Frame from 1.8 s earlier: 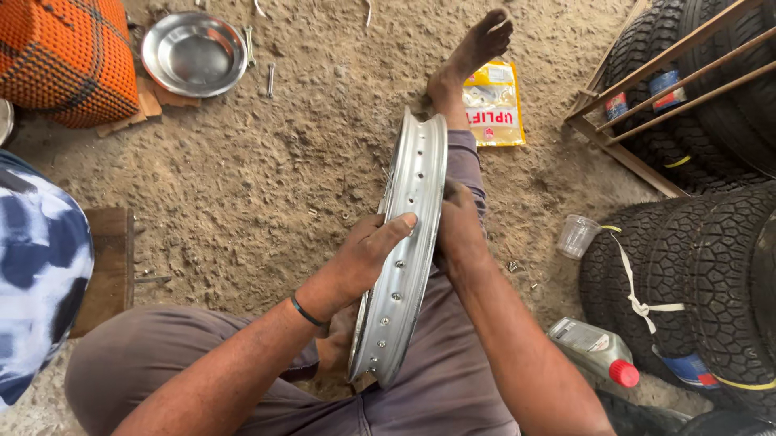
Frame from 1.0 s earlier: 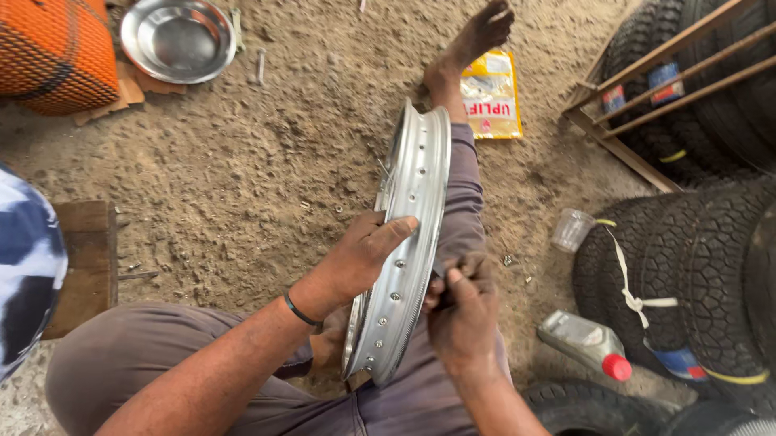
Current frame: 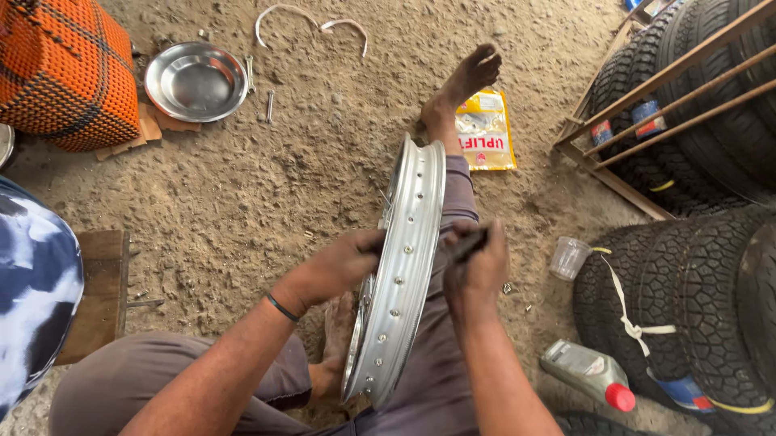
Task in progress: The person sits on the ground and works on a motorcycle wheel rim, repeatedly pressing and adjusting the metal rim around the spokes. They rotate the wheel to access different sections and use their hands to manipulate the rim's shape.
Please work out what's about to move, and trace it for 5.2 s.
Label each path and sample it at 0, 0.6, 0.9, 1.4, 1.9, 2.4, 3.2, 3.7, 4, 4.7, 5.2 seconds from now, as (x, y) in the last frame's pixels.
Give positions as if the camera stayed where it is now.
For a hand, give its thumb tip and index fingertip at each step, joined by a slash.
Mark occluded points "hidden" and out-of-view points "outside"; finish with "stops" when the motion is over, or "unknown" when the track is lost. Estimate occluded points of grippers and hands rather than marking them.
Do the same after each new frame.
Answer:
small dark metal hand tool: (467, 246) (436, 263) (426, 256) (427, 252) (425, 248) (425, 247) (427, 249) (422, 253) stops
left hand: (384, 250)/(408, 247) (390, 264)/(402, 243) (395, 266)/(405, 243) (398, 267)/(409, 238) (398, 265)/(408, 237) (398, 265)/(409, 240) (400, 266)/(409, 242) (396, 267)/(404, 254) (397, 264)/(406, 247) (399, 257)/(408, 236) (397, 264)/(404, 249)
right hand: (478, 224)/(461, 226) (413, 263)/(420, 244) (392, 262)/(400, 238) (393, 264)/(401, 238) (390, 263)/(401, 241) (395, 261)/(400, 242) (395, 261)/(404, 244) (393, 263)/(402, 243) (396, 261)/(404, 242) (392, 258)/(403, 239) (390, 260)/(401, 236)

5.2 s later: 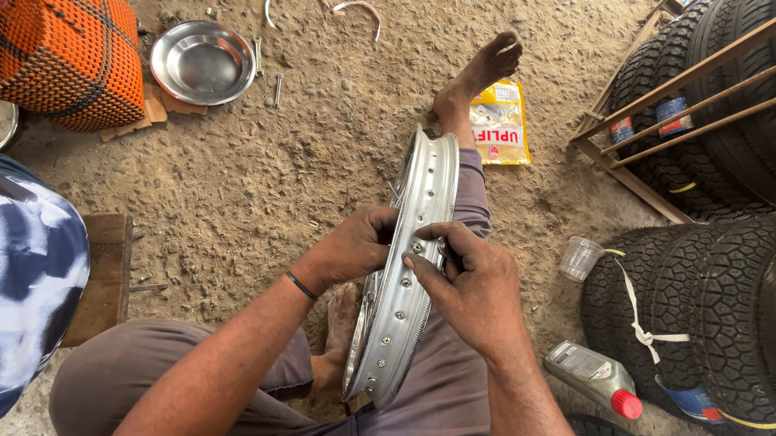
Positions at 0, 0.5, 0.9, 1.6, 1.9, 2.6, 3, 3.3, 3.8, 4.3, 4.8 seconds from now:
silver spoked motorcycle wheel rim: (406, 264) (406, 265) (407, 265) (410, 263) (414, 263) (412, 245) stops
small dark metal hand tool: (444, 254) (447, 255) (448, 255) (553, 241) (525, 231) (464, 210) (461, 222) (461, 224) (459, 228) (458, 231) (462, 221)
left hand: (417, 262)/(424, 248) (413, 263)/(425, 249) (411, 264)/(424, 251) (392, 202)/(393, 190) (424, 293)/(428, 247) (421, 232)/(405, 236) (423, 234)/(413, 233) (423, 237)/(418, 236) (422, 239)/(414, 239) (424, 236)/(415, 234) (428, 235)/(425, 234)
right hand: (413, 259)/(425, 235) (421, 255)/(425, 238) (417, 260)/(421, 236) (514, 228)/(521, 222) (502, 284)/(508, 286) (466, 213)/(454, 208) (463, 224)/(456, 221) (443, 260)/(451, 258) (441, 262)/(452, 262) (457, 205)/(461, 202) (472, 218)/(466, 224)

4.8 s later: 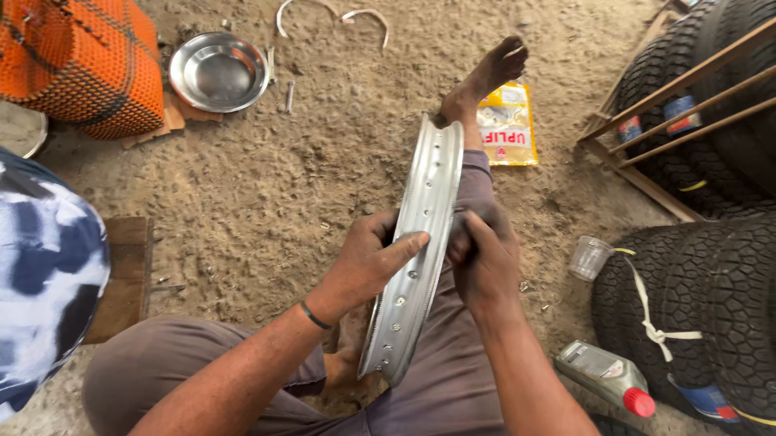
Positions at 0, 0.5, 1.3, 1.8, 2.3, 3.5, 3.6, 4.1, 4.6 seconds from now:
silver spoked motorcycle wheel rim: (415, 249) (413, 242) (403, 265) (400, 268) (399, 269) (392, 269) (393, 268) (392, 273) (395, 275)
small dark metal hand tool: (461, 224) (442, 279) (411, 370) (409, 374) (409, 374) (427, 209) (426, 208) (424, 207) (424, 215)
left hand: (426, 237)/(424, 237) (417, 235)/(419, 230) (413, 227)/(419, 209) (412, 215)/(415, 209) (409, 211)/(411, 209) (406, 218)/(406, 204) (406, 223)/(410, 209) (406, 216)/(410, 204) (407, 226)/(416, 210)
right hand: (470, 220)/(464, 226) (389, 369)/(398, 352) (385, 362)/(381, 356) (379, 364)/(376, 360) (379, 366)/(378, 359) (406, 225)/(427, 211) (406, 222)/(426, 209) (404, 221)/(425, 211) (409, 226)/(428, 215)

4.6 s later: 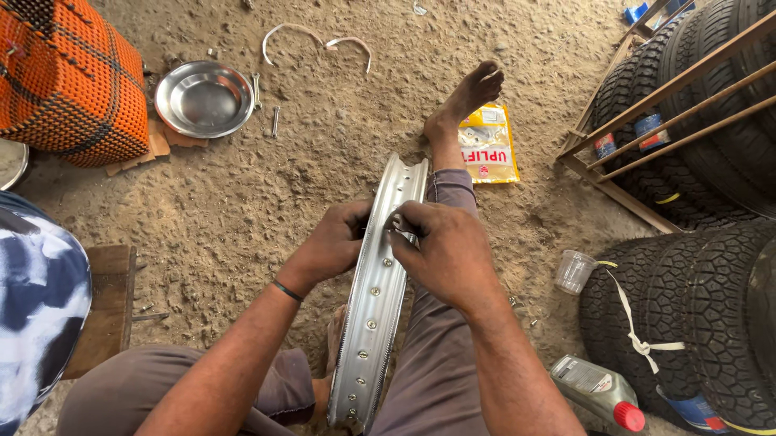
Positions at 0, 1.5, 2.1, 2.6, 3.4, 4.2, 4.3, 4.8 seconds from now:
small dark metal hand tool: (401, 226) (405, 234) (438, 217) (441, 222) (444, 229) hidden hidden hidden
left hand: (388, 238)/(397, 221) (395, 245)/(400, 236) (387, 218)/(386, 210) (398, 246)/(399, 244) (399, 242)/(404, 247) (398, 236)/(404, 238) (397, 236)/(405, 236) (390, 227)/(391, 218)
right hand: (388, 238)/(405, 227) (392, 238)/(410, 229) (429, 224)/(434, 213) (498, 313)/(510, 316) (455, 229)/(441, 232) (428, 266)/(434, 271) (428, 273)/(435, 275) (411, 345)/(416, 323)

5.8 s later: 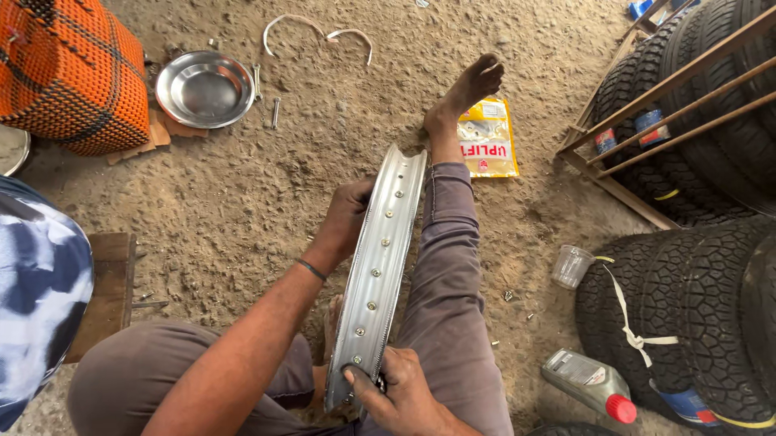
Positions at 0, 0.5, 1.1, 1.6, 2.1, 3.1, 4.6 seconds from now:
small dark metal hand tool: (381, 383) (377, 389) (371, 393) (377, 395) (383, 393) (423, 187) (399, 202)
left hand: (393, 199)/(402, 194) (389, 197)/(391, 202) (373, 192)/(383, 206) (384, 197)/(391, 200) (395, 206)/(398, 202) (393, 216)/(395, 205) (385, 212)/(391, 206)
right hand: (352, 371)/(351, 364) (348, 383)/(343, 370) (341, 391)/(338, 375) (345, 390)/(337, 373) (352, 387)/(350, 378) (386, 208)/(403, 186) (379, 209)/(388, 194)

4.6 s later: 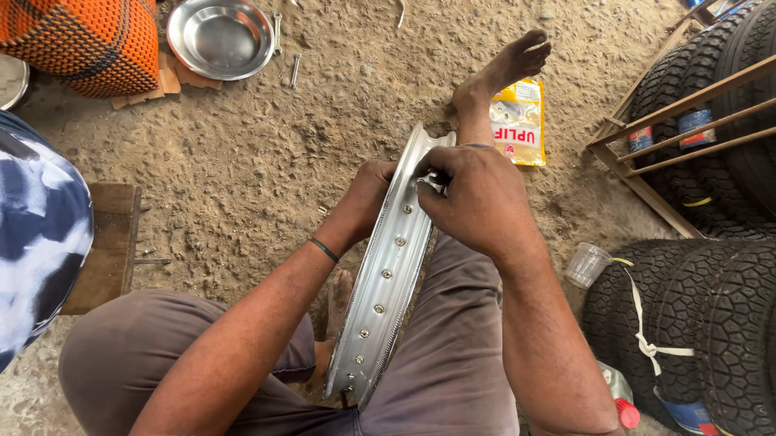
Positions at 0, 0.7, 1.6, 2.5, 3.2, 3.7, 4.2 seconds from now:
silver spoked motorcycle wheel rim: (390, 262) (395, 264) (400, 264) (439, 216) (417, 235) (301, 195) (301, 182)
small dark metal hand tool: (433, 182) (433, 180) (521, 169) hidden (521, 288) (516, 268) (516, 268)
left hand: (414, 190)/(420, 185) (419, 200)/(423, 190) (398, 187)/(404, 177) (419, 254)/(382, 186) (394, 185)/(375, 165) (215, 195)/(184, 187) (226, 216)/(192, 214)
right hand: (416, 188)/(426, 173) (423, 189)/(436, 177) (498, 177)/(503, 175) (527, 284)/(527, 291) (530, 284)/(534, 281) (514, 342)/(514, 339) (518, 302)/(517, 300)

